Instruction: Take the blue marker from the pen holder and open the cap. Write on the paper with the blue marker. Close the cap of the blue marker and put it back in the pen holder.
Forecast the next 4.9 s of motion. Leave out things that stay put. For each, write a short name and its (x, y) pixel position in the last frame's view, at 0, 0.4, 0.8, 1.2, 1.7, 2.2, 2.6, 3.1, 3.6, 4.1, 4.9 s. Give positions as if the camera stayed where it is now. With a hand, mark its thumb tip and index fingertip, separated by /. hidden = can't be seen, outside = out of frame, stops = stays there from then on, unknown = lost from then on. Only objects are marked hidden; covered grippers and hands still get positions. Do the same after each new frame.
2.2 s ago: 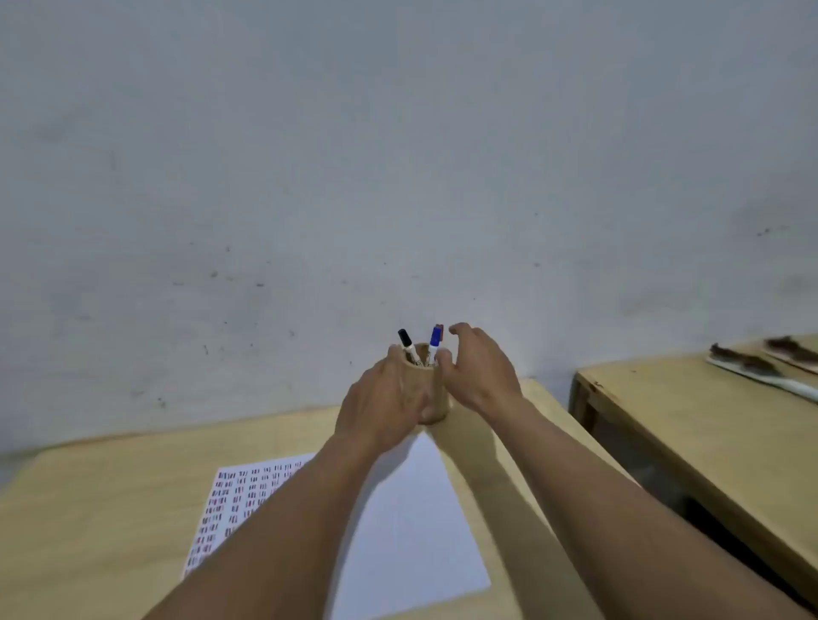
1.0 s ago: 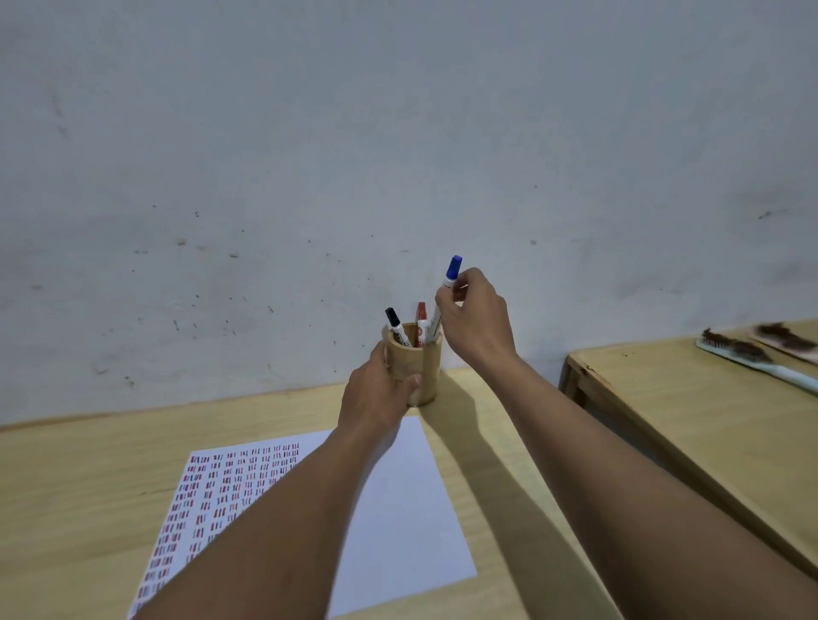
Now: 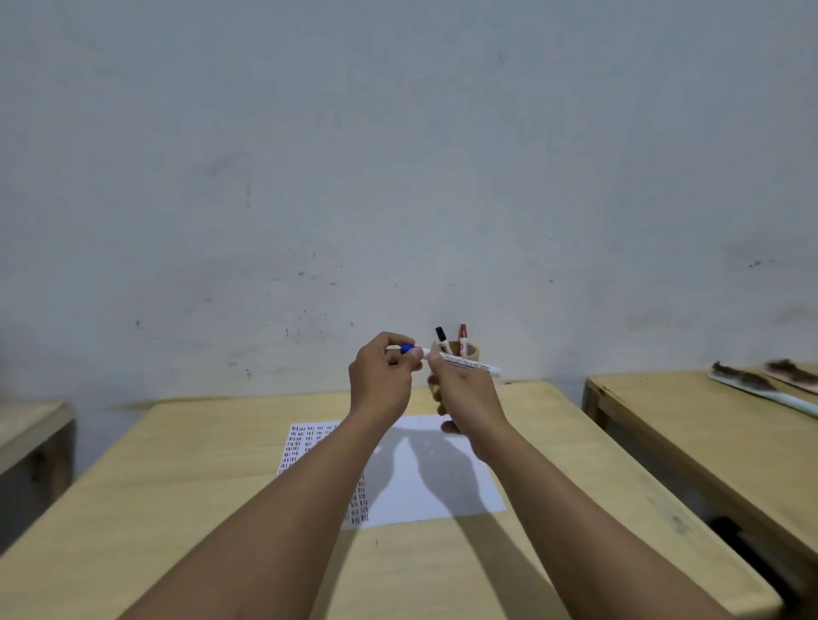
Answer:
blue marker: (452, 360) (435, 372) (403, 390) (394, 377) (398, 405) (398, 417) (397, 416) (403, 412) (392, 402) (397, 392) (416, 381)
blue marker cap: (408, 348) (390, 367) (298, 402) (284, 417) (267, 435) (267, 435) (267, 435) (267, 435) (269, 430) (337, 393) (378, 380)
left hand: (414, 351)/(417, 349) (383, 361)/(390, 369) (304, 406)/(303, 401) (267, 418)/(277, 403) (262, 465)/(257, 454) (263, 469)/(258, 443) (262, 470)/(258, 444) (258, 468)/(257, 451) (264, 433)/(274, 424) (327, 389)/(333, 388) (367, 371)/(375, 376)
right hand: (433, 352)/(432, 385) (401, 361)/(396, 371) (374, 383)/(369, 392) (366, 381)/(357, 393) (371, 418)/(370, 426) (371, 430)/(380, 447) (369, 433)/(383, 452) (375, 425)/(381, 440) (370, 408)/(361, 415) (379, 388)/(374, 395) (399, 372)/(409, 376)

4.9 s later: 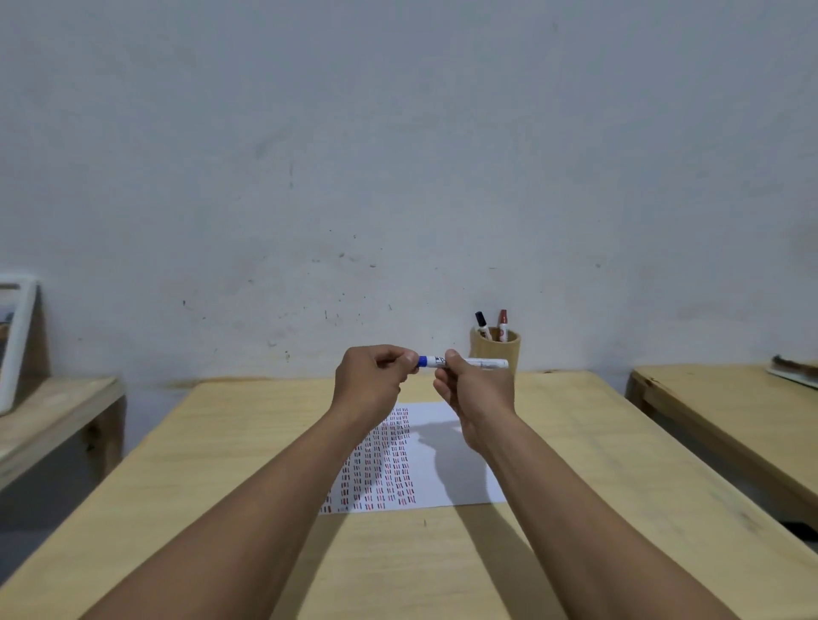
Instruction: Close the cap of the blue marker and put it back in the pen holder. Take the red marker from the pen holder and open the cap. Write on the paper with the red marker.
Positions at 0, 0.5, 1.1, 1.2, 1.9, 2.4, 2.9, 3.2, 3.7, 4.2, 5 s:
blue marker: (463, 363) (466, 348) (510, 296) (508, 301) (485, 330) stops
blue marker cap: (422, 362) (449, 336) (522, 264) (517, 272) (482, 317) stops
red marker: (504, 330) (504, 330) (504, 330) (504, 330) (502, 327) (511, 315) (503, 294) (479, 328) (476, 342) (442, 360) (435, 375)
red marker cap: (502, 316) (502, 316) (502, 316) (502, 316) (500, 316) (512, 299) (493, 277) (473, 298) (436, 336) (392, 358) (348, 389)
left hand: (413, 351)/(422, 357) (441, 318)/(449, 322) (496, 355)/(466, 330) (500, 359)/(471, 335) (505, 364)/(484, 345) (505, 363)/(486, 345) (475, 334)/(462, 307) (467, 321)/(471, 312) (430, 328)/(441, 332) (386, 343)/(394, 361) (308, 405)/(307, 384)
right hand: (445, 354)/(453, 360) (467, 359)/(465, 353) (511, 285)/(512, 282) (510, 291)/(509, 290) (498, 333)/(504, 330) (512, 315)/(517, 318) (498, 293)/(500, 288) (476, 333)/(472, 327) (448, 329)/(442, 342) (409, 352)/(405, 360) (405, 382)/(399, 387)

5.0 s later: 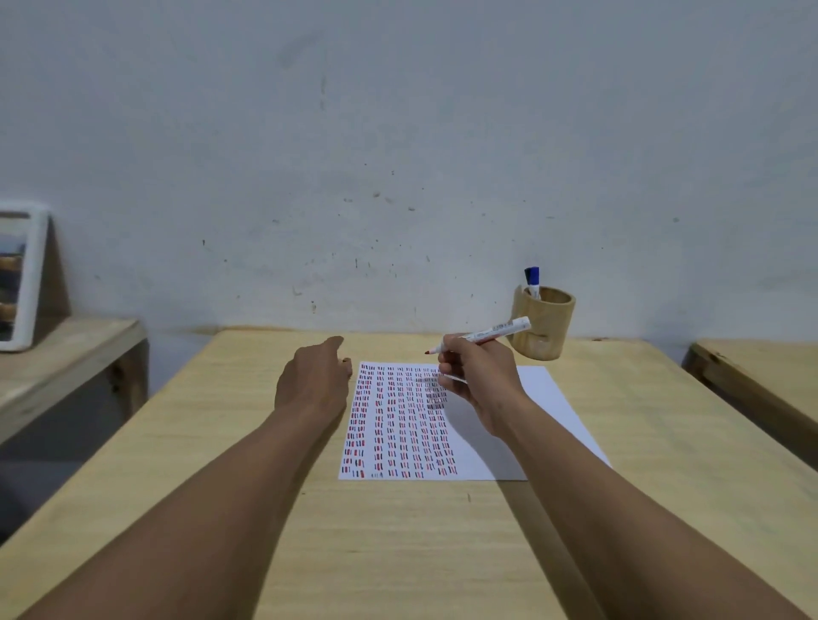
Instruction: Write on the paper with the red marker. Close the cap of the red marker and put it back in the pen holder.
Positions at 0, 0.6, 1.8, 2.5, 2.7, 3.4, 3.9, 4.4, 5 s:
red marker: (482, 335) (487, 360) (487, 346) (491, 331) (502, 322) (532, 308) (545, 273) (581, 249) (556, 281)
red marker cap: (382, 346) (347, 366) (347, 364) (405, 334) (429, 326) (484, 303) (530, 252) (591, 220) (554, 269)
left hand: (338, 360)/(336, 338) (336, 394)/(340, 371) (337, 362)/(336, 325) (397, 326)/(404, 331) (420, 317)/(426, 321) (478, 295)/(489, 301) (506, 243)/(516, 267) (555, 326)/(516, 296) (544, 327)/(532, 308)
right hand: (447, 341)/(439, 347) (458, 376)/(467, 393) (450, 353)/(455, 368) (461, 327)/(455, 337) (467, 316)/(462, 326) (506, 299)/(536, 288) (541, 278)/(536, 280) (583, 241)/(581, 239) (554, 285)/(552, 285)

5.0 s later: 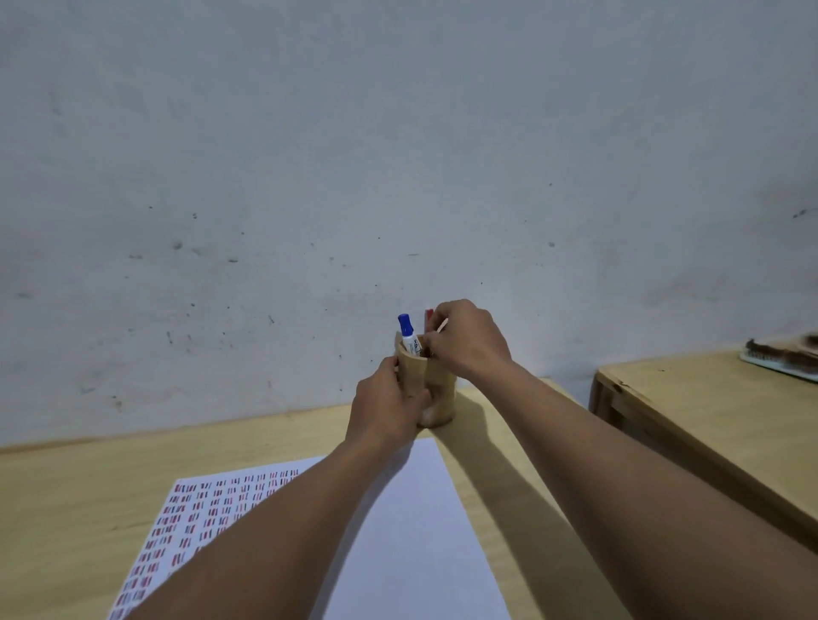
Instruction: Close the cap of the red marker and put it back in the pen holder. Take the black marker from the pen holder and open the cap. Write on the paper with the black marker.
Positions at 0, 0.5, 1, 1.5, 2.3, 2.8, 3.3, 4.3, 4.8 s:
black marker: hidden hidden (433, 311) (386, 326) (365, 364) (328, 406) (319, 425) (338, 468) (347, 458)
black marker cap: hidden hidden (437, 275) (365, 308) (287, 361) (209, 444) (147, 511) (135, 503) (135, 503)
left hand: (426, 390)/(412, 365) (430, 391)/(412, 367) (429, 391)/(418, 371) (352, 304)/(356, 280) (275, 351)/(286, 356) (182, 447)/(177, 442) (125, 489)/(126, 453) (105, 559)/(122, 504) (95, 547)/(102, 508)
right hand: (432, 336)/(430, 335) (422, 346)/(412, 341) (434, 301)/(438, 297) (392, 328)/(385, 325) (311, 344)/(304, 363) (282, 399)/(276, 417) (271, 429)/(266, 448) (302, 498)/(328, 518) (305, 480)/(319, 500)

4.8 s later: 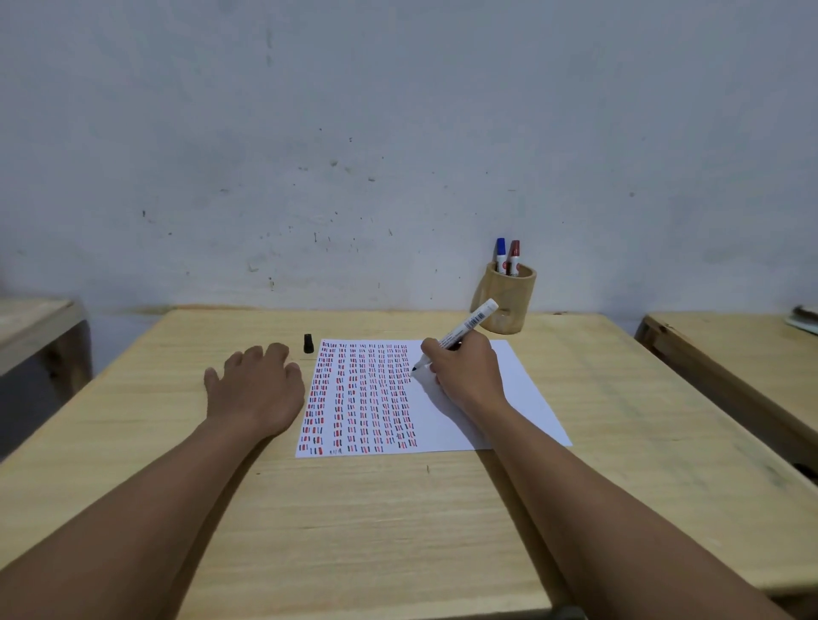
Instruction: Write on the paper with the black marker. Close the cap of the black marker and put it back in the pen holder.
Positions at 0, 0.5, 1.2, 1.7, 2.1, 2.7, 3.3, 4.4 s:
black marker: (458, 332) (459, 331) (494, 282) (495, 277) (500, 277) (497, 267) (512, 245) (516, 266)
black marker cap: (308, 343) (302, 345) (417, 289) (435, 282) (442, 275) (476, 260) (501, 217) (519, 251)
left hand: (291, 363)/(282, 346) (295, 339)/(306, 330) (404, 286)/(412, 287) (420, 277)/(429, 284) (427, 265)/(438, 270) (463, 249)/(473, 256) (469, 213)/(479, 234) (509, 303)/(495, 289)
right hand: (428, 342)/(434, 359) (431, 343)/(431, 356) (459, 276)/(451, 287) (461, 266)/(456, 281) (469, 262)/(463, 274) (496, 265)/(500, 256) (511, 248)/(505, 257) (516, 262)/(523, 269)

